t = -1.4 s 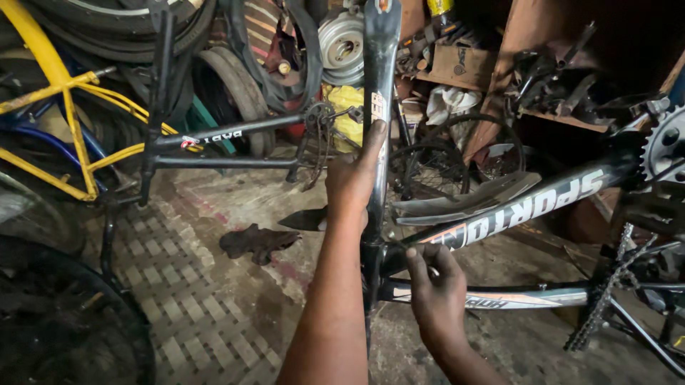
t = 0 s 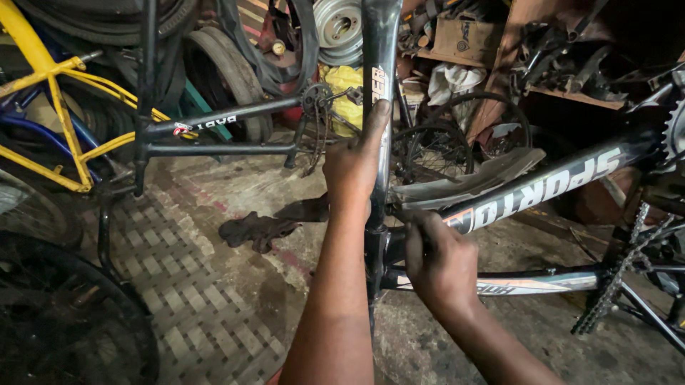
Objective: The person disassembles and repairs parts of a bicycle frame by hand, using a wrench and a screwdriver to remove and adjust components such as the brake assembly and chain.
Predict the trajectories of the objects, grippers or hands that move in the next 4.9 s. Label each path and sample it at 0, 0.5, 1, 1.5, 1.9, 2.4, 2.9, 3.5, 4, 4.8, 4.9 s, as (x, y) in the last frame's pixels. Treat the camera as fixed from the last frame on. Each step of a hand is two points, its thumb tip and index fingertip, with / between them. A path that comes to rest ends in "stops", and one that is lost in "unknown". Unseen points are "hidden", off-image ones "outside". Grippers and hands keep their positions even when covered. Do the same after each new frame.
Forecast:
black Sportonix bicycle frame: (524, 196) (528, 197) (533, 198) (531, 198) (535, 197) (532, 197) (530, 197) (541, 201) (522, 206) (513, 235) (498, 231)
thin metal screwdriver: (400, 217) (396, 226) (396, 204) (393, 225) (396, 210) (394, 225) (393, 228) (392, 223) (420, 279) hidden hidden
left hand: (385, 110)/(378, 154) (385, 109)/(378, 162) (387, 113)/(379, 162) (383, 111)/(379, 161) (388, 111)/(373, 144) (386, 112)/(368, 148) (386, 113)/(374, 139) (389, 113)/(345, 132) (368, 119)/(349, 150) (378, 110)/(359, 120) (355, 115)/(337, 124)
right hand: (414, 227)/(410, 215) (414, 251)/(408, 233) (407, 227)/(401, 200) (398, 268)/(399, 229) (411, 228)/(401, 211) (396, 257)/(399, 226) (398, 261)/(399, 239) (393, 241)/(392, 237) (456, 278)/(454, 270) (637, 188)/(614, 186) (644, 184)/(614, 176)

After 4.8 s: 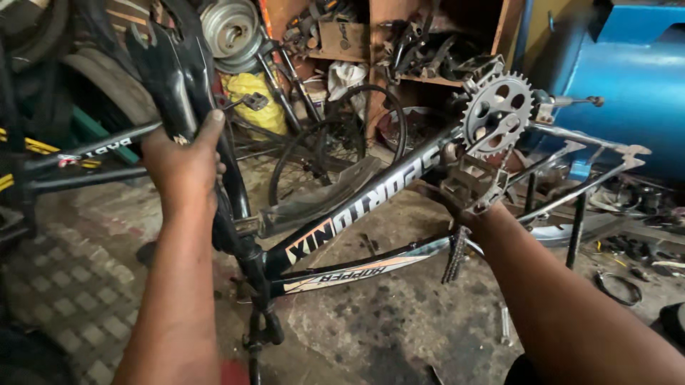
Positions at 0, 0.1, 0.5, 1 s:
black Sportonix bicycle frame: (372, 199) (360, 198) (313, 198) (296, 209)
left hand: (219, 114)/(206, 125) (202, 121)/(188, 131) (104, 147)/(71, 154) (87, 179)/(50, 179)
right hand: (459, 145)/(448, 147) (462, 141)/(445, 139) (377, 161)/(376, 164) (357, 184)/(356, 187)

